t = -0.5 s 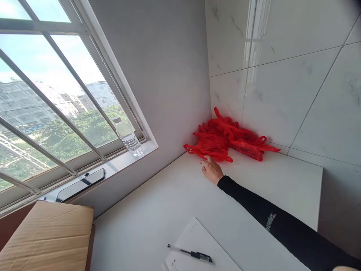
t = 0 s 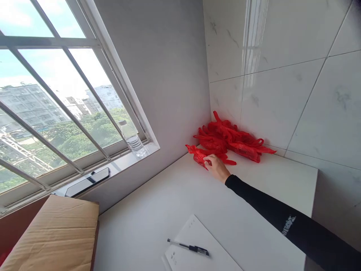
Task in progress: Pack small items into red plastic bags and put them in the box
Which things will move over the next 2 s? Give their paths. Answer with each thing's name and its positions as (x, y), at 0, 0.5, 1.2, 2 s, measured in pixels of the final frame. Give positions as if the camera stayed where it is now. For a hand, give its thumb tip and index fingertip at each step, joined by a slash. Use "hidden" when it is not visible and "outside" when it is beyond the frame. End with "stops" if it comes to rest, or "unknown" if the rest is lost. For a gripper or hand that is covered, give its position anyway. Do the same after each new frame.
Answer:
red plastic bag with items: (201, 157) (197, 228) outside outside
right hand: (203, 162)/(203, 161) (199, 213)/(199, 211) (178, 244)/(180, 251) (179, 240)/(183, 252)

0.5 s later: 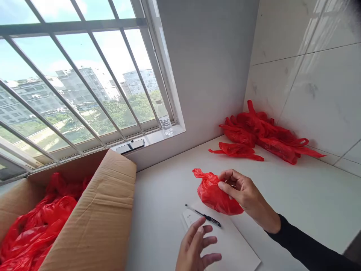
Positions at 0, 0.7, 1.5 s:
red plastic bag with items: (217, 193) (207, 245) (196, 243)
left hand: (201, 223)/(205, 218) (199, 236)/(200, 222) (185, 248)/(181, 237)
right hand: (220, 183)/(220, 183) (199, 201)/(199, 207) (199, 198)/(200, 208)

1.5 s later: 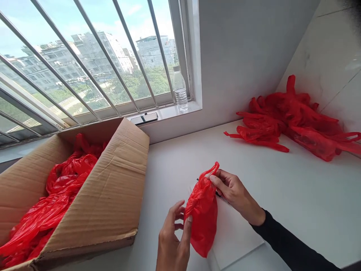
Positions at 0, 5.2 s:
right hand: (210, 175)/(209, 184) (221, 177)/(217, 181)

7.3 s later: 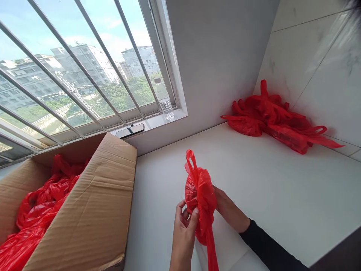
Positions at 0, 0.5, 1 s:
left hand: (198, 206)/(191, 198) (193, 201)/(195, 196) (197, 204)/(187, 192)

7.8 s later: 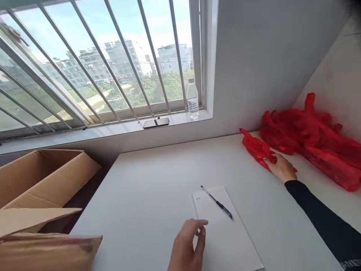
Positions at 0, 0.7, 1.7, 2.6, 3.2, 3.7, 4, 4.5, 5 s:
black and clear pen: (217, 202) (221, 216) (218, 183) (216, 182) stops
black pen cap: (228, 213) (208, 233) (202, 216) (202, 212) (197, 207) (174, 188) stops
left hand: (203, 229)/(209, 225) (212, 238)/(212, 233) (199, 214)/(199, 224) (198, 211)/(203, 218) (192, 202)/(198, 211) (173, 185)/(177, 192) stops
right hand: (264, 151)/(269, 152) (212, 218)/(215, 225) (207, 180)/(206, 181) (207, 179)/(205, 180) stops

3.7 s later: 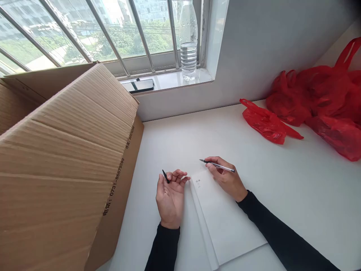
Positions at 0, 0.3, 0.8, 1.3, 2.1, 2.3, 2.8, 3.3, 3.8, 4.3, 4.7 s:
black and clear pen: (217, 166) (218, 166) (216, 165) (218, 165) (219, 166) (219, 166) (219, 166) (224, 186) (224, 188) stops
left hand: (164, 174)/(170, 182) (165, 174)/(171, 182) (165, 174)/(171, 182) (165, 174)/(171, 182) (165, 174)/(171, 182) (166, 174)/(171, 182) (166, 174)/(171, 182) (169, 174)/(175, 182) (171, 174)/(177, 182) stops
right hand: (208, 164)/(205, 163) (208, 164)/(205, 164) (208, 164)/(205, 163) (208, 163)/(205, 161) (208, 164)/(206, 164) (209, 164)/(206, 163) (209, 163)/(206, 164) (208, 188)/(205, 188) (208, 189)/(205, 190) (207, 190)/(204, 188) (208, 190)/(205, 191)

